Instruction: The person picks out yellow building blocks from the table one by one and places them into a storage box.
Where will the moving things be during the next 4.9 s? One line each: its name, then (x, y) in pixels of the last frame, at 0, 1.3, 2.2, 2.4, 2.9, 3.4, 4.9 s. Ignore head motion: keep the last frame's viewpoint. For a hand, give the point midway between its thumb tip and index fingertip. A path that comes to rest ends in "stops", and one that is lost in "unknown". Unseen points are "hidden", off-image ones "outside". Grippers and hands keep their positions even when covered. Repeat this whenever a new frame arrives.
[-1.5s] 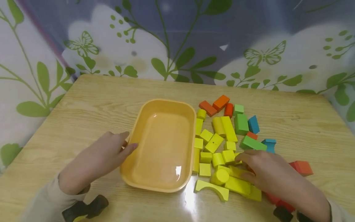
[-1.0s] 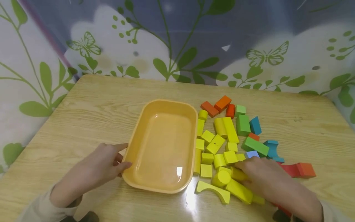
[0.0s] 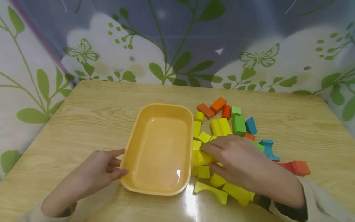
long yellow cylinder block: (204, 158) (177, 174) stops
long yellow cylinder block: (217, 181) hidden (199, 176) (182, 168) (167, 180) (156, 171) (138, 168)
right hand: (204, 156) (199, 172) (199, 170) (183, 164) (167, 171) (172, 165) (206, 188)

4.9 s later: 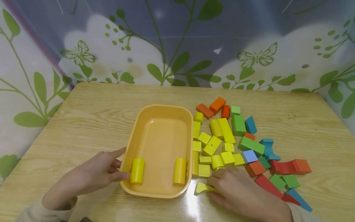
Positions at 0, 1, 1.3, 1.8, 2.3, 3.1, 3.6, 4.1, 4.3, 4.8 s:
yellow arch block: (206, 187) (189, 162) (160, 167) (149, 181) (155, 181) stops
right hand: (207, 189) (188, 163) (166, 169) (159, 177) (170, 156) (164, 158) (203, 140) (190, 161) (178, 174) (190, 153)

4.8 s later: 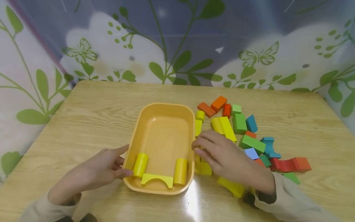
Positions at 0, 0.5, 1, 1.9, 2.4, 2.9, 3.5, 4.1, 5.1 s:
long yellow cylinder block: (197, 162) (198, 161) (209, 142) (184, 147) (183, 153) (181, 146) stops
right hand: (192, 151) (194, 160) (203, 144) (179, 139) (180, 147) (176, 158) (175, 154) (176, 151) (182, 151)

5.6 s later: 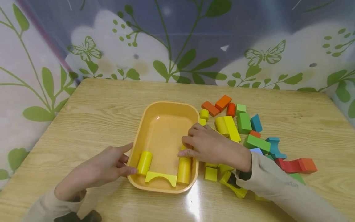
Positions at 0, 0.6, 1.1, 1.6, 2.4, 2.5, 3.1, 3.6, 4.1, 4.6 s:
long yellow cylinder block: (221, 126) (221, 126) (221, 125) (221, 125) (186, 120) (171, 127) (149, 140) (150, 145) (148, 143) (147, 143)
right hand: (185, 151) (179, 152) (189, 121) (215, 121) (180, 121) (167, 127) (151, 133) (149, 145) (148, 143) (148, 141)

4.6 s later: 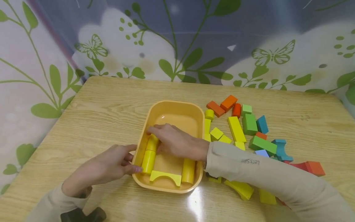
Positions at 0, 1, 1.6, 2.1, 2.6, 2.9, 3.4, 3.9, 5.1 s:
long yellow rectangular block: (236, 129) (236, 129) (235, 127) (230, 116) (217, 125) (213, 126) (220, 123) hidden (230, 128)
yellow rectangular block: (207, 127) (207, 127) (207, 127) (207, 127) (207, 127) (207, 127) (207, 127) (208, 128) (173, 128)
right hand: (152, 140) (230, 150) (231, 128) (231, 122) (214, 125) (213, 124) (219, 123) (207, 124) (177, 128)

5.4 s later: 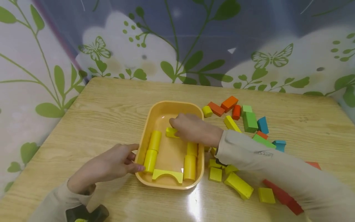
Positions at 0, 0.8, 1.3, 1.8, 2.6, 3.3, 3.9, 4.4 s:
short yellow cylinder block: (207, 111) (207, 111) (204, 110) (187, 131) (160, 163) stops
short yellow cylinder block: (225, 160) (225, 160) (225, 160) (225, 160) (225, 160) (225, 160) (221, 160) (184, 149)
right hand: (176, 131) (175, 131) (203, 112) unknown

